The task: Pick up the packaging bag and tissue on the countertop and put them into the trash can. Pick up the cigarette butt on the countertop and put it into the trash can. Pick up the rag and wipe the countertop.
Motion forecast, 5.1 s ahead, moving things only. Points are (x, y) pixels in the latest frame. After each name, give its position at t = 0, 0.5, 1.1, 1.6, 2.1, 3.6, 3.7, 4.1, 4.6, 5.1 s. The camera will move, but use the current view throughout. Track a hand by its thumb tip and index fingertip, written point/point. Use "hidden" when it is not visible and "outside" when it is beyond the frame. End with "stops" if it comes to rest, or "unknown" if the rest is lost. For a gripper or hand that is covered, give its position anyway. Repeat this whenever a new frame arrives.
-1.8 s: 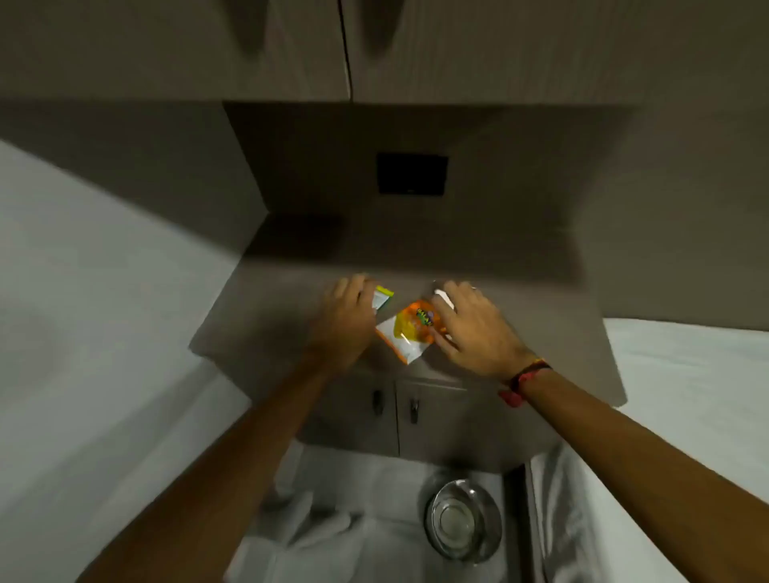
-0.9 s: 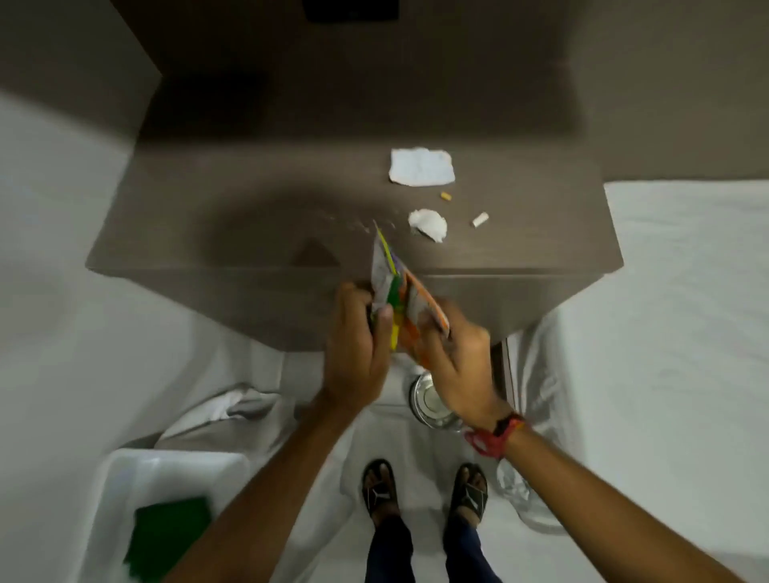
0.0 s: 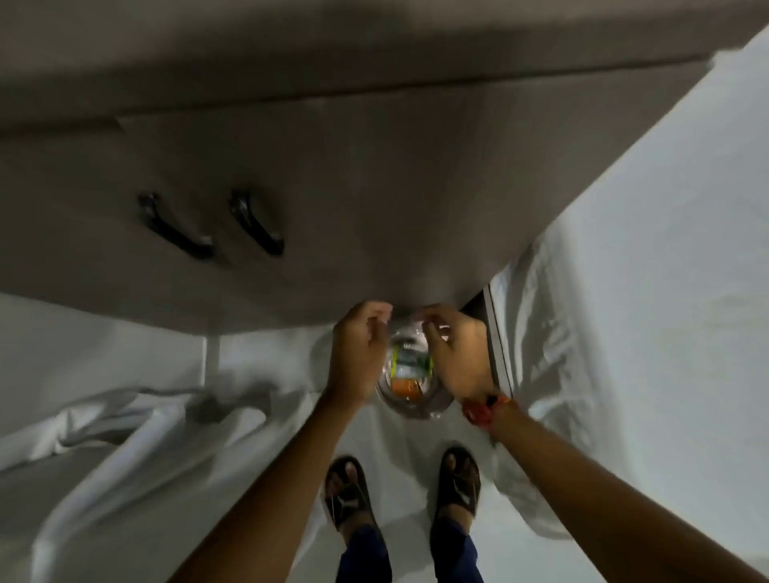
flat white tissue: outside outside hidden (436, 358) (392, 361) stops
small crumpled white tissue: outside outside hidden (419, 364) hidden hidden hidden hidden hidden hidden
left hand: (379, 318)/(388, 310) outside outside (407, 360)/(403, 361) (389, 284)/(400, 273) (418, 363)/(417, 366) (411, 370)/(405, 365) (301, 376)/(298, 338) outside outside
right hand: (430, 320)/(417, 315) outside outside (444, 368)/(447, 367) (474, 271)/(459, 259) (447, 368)/(440, 362) (439, 372)/(436, 355) (335, 392)/(320, 344) outside (40, 536)/(3, 453)

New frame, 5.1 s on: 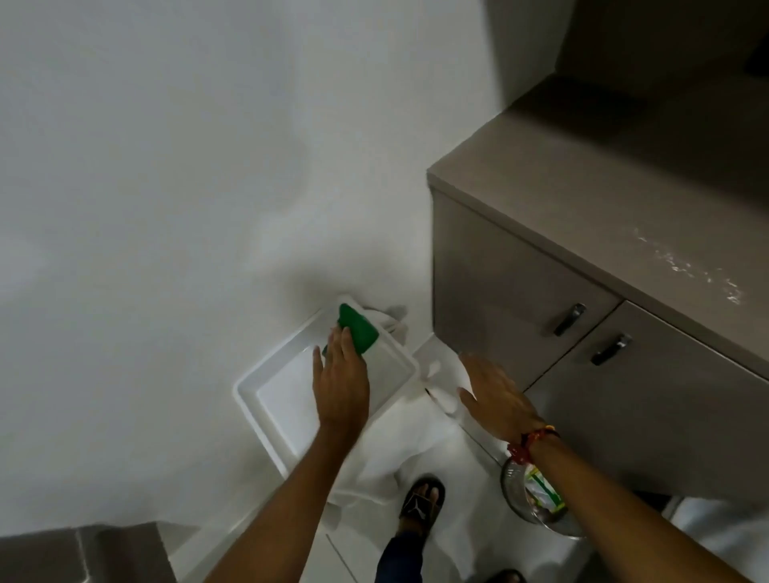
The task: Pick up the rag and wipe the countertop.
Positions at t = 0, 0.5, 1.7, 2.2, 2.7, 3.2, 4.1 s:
green rag: (353, 331) (540, 419) hidden hidden (607, 203) (752, 286) (723, 434)
metal mesh trash can: (547, 492) (556, 487) hidden hidden (625, 444) (633, 435) (640, 453)
left hand: (352, 361)/(343, 335) (515, 442)/(526, 412) unknown
right hand: (462, 386)/(466, 349) (531, 497)/(550, 472) unknown

